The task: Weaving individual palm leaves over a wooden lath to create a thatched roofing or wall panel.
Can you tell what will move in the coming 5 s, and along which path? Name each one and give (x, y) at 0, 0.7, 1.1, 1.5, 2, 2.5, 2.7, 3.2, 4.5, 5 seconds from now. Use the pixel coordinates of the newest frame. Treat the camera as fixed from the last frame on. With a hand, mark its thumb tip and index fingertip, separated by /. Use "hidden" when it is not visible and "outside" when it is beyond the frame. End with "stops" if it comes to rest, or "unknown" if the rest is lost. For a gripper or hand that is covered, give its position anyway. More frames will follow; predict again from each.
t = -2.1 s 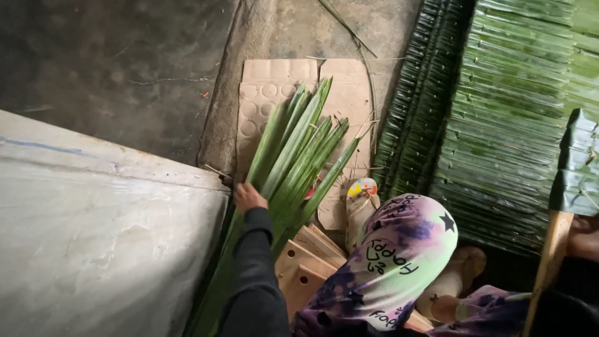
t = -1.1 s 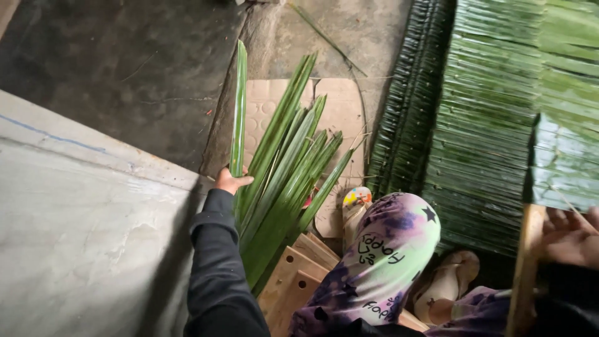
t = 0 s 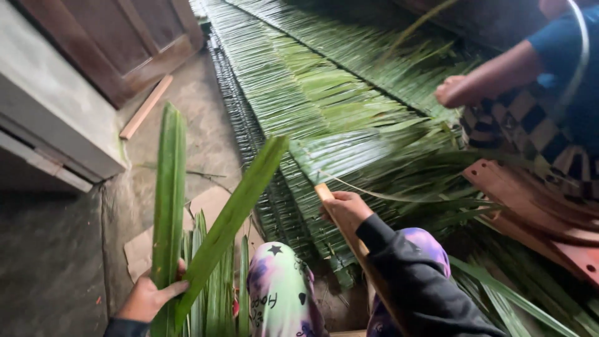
wooden lath with stitched palm leaves: (324, 192) (317, 190) (338, 210) (329, 212) stops
pair of long green palm leaves: (173, 281) (332, 249) (334, 189) (330, 189) (325, 190) (323, 184) (325, 187) (317, 181) (326, 187) (323, 191)
long thin binding strip: (449, 5) outside outside (386, 11) stops
left hand: (183, 287)/(184, 269) (315, 253)/(324, 231) (321, 197)/(324, 175) (323, 195)/(318, 187) (323, 192)/(318, 179) (320, 192)/(316, 176) (320, 194)/(315, 176) (311, 184)/(300, 167) (327, 180)/(308, 182) (327, 181)/(308, 182)
right hand: (328, 202)/(322, 201) (324, 202)/(328, 182) (348, 191)/(352, 175) (363, 178)/(360, 174) (352, 190)/(354, 178) (346, 185)/(353, 183) (344, 190)/(345, 181) (352, 182)/(358, 177) (341, 183)/(340, 183) (338, 184)/(336, 186)

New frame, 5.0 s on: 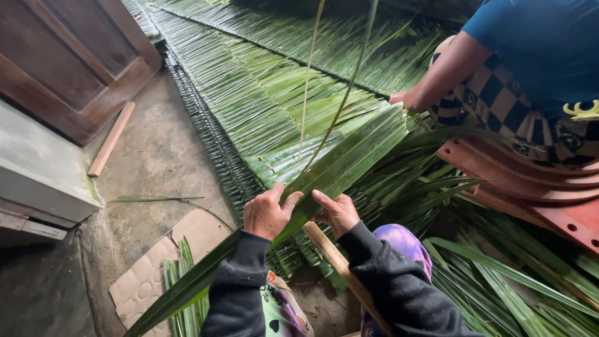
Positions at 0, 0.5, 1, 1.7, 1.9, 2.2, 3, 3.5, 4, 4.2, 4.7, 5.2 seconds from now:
pair of long green palm leaves: (299, 204) (297, 207) (279, 230) stops
left hand: (301, 195)/(282, 198) (299, 196)/(280, 198) (291, 220)/(282, 212) (285, 213)/(281, 206) (284, 214)/(280, 207) (284, 215)/(279, 209) (286, 212)/(281, 206) (284, 212)/(274, 201) stops
right hand: (314, 194)/(314, 195) (310, 194)/(312, 195) (331, 187)/(346, 191) (315, 191)/(324, 200) (312, 194)/(321, 203) (310, 193)/(318, 201) (312, 196)/(321, 202) (309, 194)/(318, 199) (308, 192)/(316, 195) (309, 192)/(316, 195) (314, 193)/(318, 199) (317, 190)/(319, 199)

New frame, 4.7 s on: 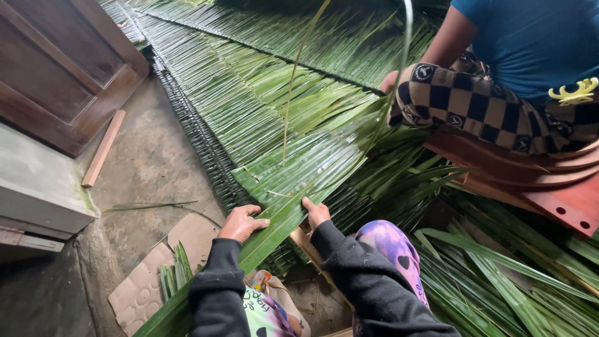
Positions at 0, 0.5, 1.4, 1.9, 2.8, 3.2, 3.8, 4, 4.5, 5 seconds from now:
pair of long green palm leaves: (267, 236) (267, 236) (266, 238) (266, 239) (266, 240) (266, 239) (265, 240) (278, 226) (301, 201) (305, 197)
left hand: (268, 224)/(262, 213) (269, 224)/(262, 213) (270, 224)/(264, 213) (270, 227)/(268, 218) (269, 225)/(264, 214) (268, 224)/(263, 216) (268, 223)/(255, 209) (273, 225)/(245, 217) (274, 216)/(254, 230) (282, 208)/(274, 213)
right hand: (302, 198)/(307, 203) (304, 196)/(308, 203) (304, 193)/(308, 203) (302, 199)/(310, 207) (292, 207)/(305, 213) (291, 206)/(303, 210) (293, 205)/(304, 207) stops

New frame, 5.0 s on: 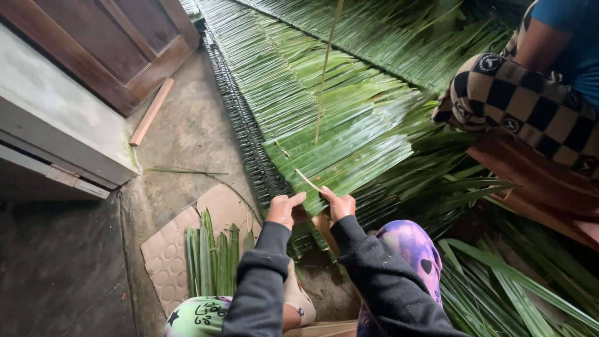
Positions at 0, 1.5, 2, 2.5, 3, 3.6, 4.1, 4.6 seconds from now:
pair of long green palm leaves: (332, 185) (332, 185) (332, 191) (357, 204) (353, 198) (351, 189) (349, 187) (344, 191)
left hand: (307, 193)/(299, 196) (302, 192)/(293, 193) (280, 160)/(275, 166) (288, 171)/(281, 172) (287, 170)/(281, 171) (284, 170)/(278, 169) (284, 175)/(276, 173) (295, 200)/(299, 205)
right hand: (323, 189)/(331, 191) (346, 154)/(343, 167) (341, 165)/(346, 175) (378, 186)/(383, 198) (364, 173)/(372, 192) (369, 163)/(375, 177) (367, 161)/(372, 174) (364, 166)/(367, 183)

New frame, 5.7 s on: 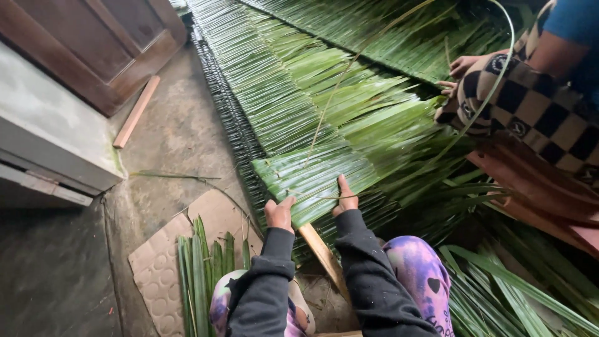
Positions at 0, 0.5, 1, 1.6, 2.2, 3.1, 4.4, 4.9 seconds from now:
long thin binding strip: (496, 5) (496, 5) (496, 5) outside (183, 10) outside (456, 184) (490, 250)
left hand: (293, 195)/(282, 197) (294, 193)/(287, 194) (270, 188)/(259, 186) (307, 159)/(303, 155) (281, 140)/(277, 141) (292, 197)/(287, 197) (291, 201)/(288, 201) (291, 198)/(286, 196)
right hand: (337, 169)/(341, 182) (301, 179)/(309, 191) (303, 182)/(308, 190) (304, 187)/(310, 195) (302, 185)/(312, 193) (306, 191)/(311, 185) (311, 183)/(312, 186) (311, 183)/(314, 186)

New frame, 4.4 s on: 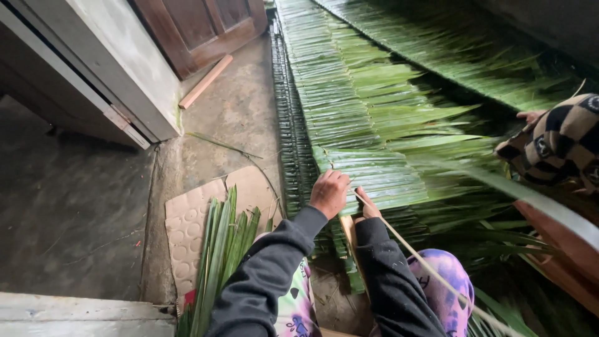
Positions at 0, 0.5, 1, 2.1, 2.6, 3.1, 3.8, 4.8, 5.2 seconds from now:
wooden lath with stitched palm leaves: (345, 220) (347, 218) (347, 224) (350, 221) (349, 221) (350, 222) (350, 225) (353, 232) (338, 225)
long thin binding strip: (533, 197) (552, 262) (575, 188) (500, 244) (519, 249) (538, 250) (533, 256) (463, 199) (423, 270)
left hand: (347, 185)/(346, 184) (349, 182)/(345, 178) (332, 197)/(335, 199) (326, 215)/(330, 214) (334, 213)/(335, 206) (333, 209)/(335, 204) (335, 216)/(337, 211) (346, 198)/(346, 200) (360, 188)/(359, 188)
right hand: (361, 179)/(358, 184) (361, 179)/(360, 184) (358, 181)/(359, 181) (363, 177)/(360, 186) (359, 178)/(360, 189) (357, 175)/(362, 190) (355, 178)/(359, 190) (357, 183)/(360, 193) (364, 191)/(365, 197)

